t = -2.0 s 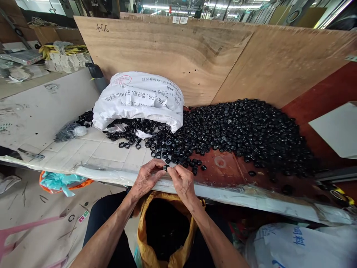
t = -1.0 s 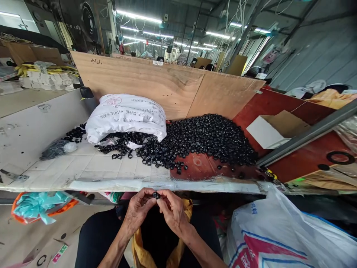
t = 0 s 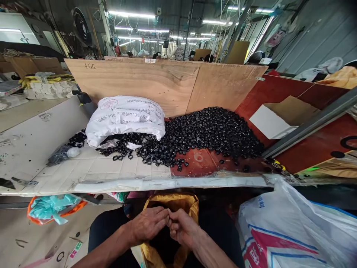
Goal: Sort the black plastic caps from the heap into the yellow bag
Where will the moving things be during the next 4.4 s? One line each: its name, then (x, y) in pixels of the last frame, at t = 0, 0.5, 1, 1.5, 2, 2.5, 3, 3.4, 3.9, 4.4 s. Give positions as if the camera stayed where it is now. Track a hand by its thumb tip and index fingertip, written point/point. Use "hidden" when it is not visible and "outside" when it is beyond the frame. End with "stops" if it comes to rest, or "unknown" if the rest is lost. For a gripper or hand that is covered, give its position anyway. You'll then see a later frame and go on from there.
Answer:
black plastic cap: hidden (180, 169) (173, 170) (166, 169) (163, 170) (162, 170) (162, 171) (165, 178) (162, 189) (161, 195)
black plastic ring: hidden (149, 164) (156, 170) (157, 169) (161, 170) hidden hidden hidden hidden hidden
left hand: (165, 223)/(172, 223) (150, 167)/(150, 161) (157, 170)/(157, 167) (158, 171)/(160, 168) (163, 173)/(163, 170) (162, 173)/(163, 170) (163, 173)/(162, 170) (165, 179)/(165, 177) (161, 190)/(162, 190) (162, 199)/(162, 198)
right hand: (166, 209)/(169, 217) (179, 171)/(178, 167) (173, 171)/(171, 168) (166, 171)/(166, 168) (165, 172)/(164, 170) (164, 170)/(162, 169) (165, 172)/(165, 175) (168, 174)/(168, 180) (164, 186)/(165, 190) (162, 200)/(162, 201)

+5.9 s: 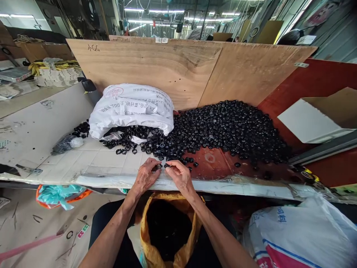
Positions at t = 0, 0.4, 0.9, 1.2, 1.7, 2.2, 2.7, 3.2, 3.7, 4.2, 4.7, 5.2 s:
black plastic cap: hidden hidden hidden hidden hidden hidden (178, 166) (181, 169) (172, 167) (168, 171) stops
left hand: (159, 170)/(162, 163) (161, 171)/(161, 166) (162, 171)/(163, 167) (162, 170)/(162, 167) (162, 170)/(161, 167) (162, 194)/(168, 190) (170, 163)/(171, 162) (161, 171)/(162, 164) (164, 173)/(168, 167) (166, 174)/(167, 170) stops
right hand: (168, 168)/(166, 165) (165, 169)/(164, 168) (164, 168)/(164, 164) (165, 168)/(169, 176) (164, 170)/(164, 172) (168, 186)/(167, 192) (179, 169)/(177, 160) (181, 169)/(179, 166) (172, 172)/(172, 165) (171, 173)/(168, 170) (169, 171)/(167, 168) (168, 168)/(168, 176)

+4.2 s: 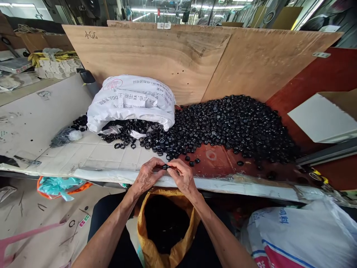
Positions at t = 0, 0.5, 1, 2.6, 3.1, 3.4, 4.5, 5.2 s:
black plastic cap: (166, 167) (164, 166) (164, 168) hidden (170, 190) (170, 199) hidden hidden
black plastic cap: hidden hidden hidden hidden hidden hidden (198, 159) (186, 166)
left hand: (164, 170)/(165, 166) (164, 168)/(165, 165) (164, 170)/(166, 167) (165, 194)/(167, 190) (166, 197)/(168, 192) (169, 201)/(171, 195) (172, 176)/(171, 174) (169, 167)/(171, 162)
right hand: (169, 169)/(166, 166) (167, 167)/(165, 164) (166, 164)/(166, 172) (168, 182)/(169, 191) (171, 193)/(169, 194) (173, 199)/(171, 197) (196, 168)/(198, 166) (184, 167)/(184, 166)

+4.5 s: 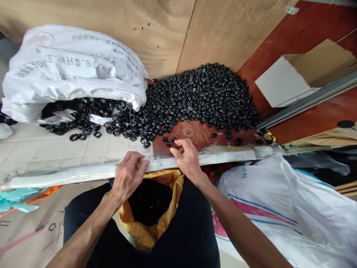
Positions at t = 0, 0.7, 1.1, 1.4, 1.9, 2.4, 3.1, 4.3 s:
black plastic cap: (174, 140) (162, 150) (161, 147) (150, 146) (143, 148) (144, 150) (143, 150) hidden
left hand: (147, 164)/(146, 161) (143, 154)/(145, 148) (146, 153)/(148, 146) (146, 151)/(145, 147) (145, 152)/(144, 148) (146, 154)/(147, 151) (143, 153)/(144, 149) (142, 157)/(140, 153)
right hand: (172, 150)/(174, 147) (160, 150)/(160, 149) (158, 150)/(159, 149) (149, 149)/(148, 145) (147, 151)/(147, 148) (146, 150)/(150, 151) (148, 152)/(150, 157) (159, 148)/(162, 143)

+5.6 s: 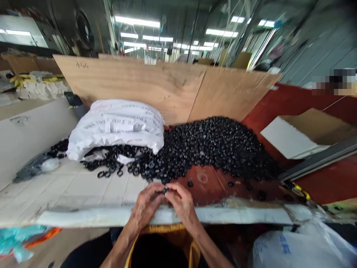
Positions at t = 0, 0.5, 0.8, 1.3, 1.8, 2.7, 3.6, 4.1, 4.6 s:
black plastic cap: (166, 189) (165, 191) (165, 192) (164, 194) (162, 211) hidden hidden hidden hidden
bunch of black plastic caps: hidden hidden hidden hidden hidden hidden hidden (231, 172) (238, 163)

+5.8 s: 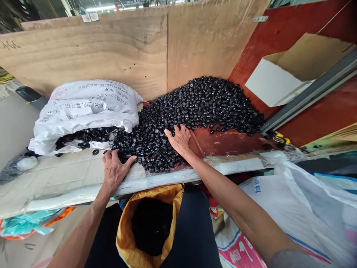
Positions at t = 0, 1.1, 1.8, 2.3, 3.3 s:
bunch of black plastic caps: (167, 141) (167, 155) (160, 153) stops
left hand: (135, 157)/(120, 149) (136, 156)/(123, 152) (129, 155)/(119, 151) (139, 177)/(139, 175) (133, 176)/(133, 173)
right hand: (167, 130)/(174, 127) (177, 148)/(182, 139) (180, 147)/(183, 139) (159, 177)/(158, 176) (149, 171)/(149, 171)

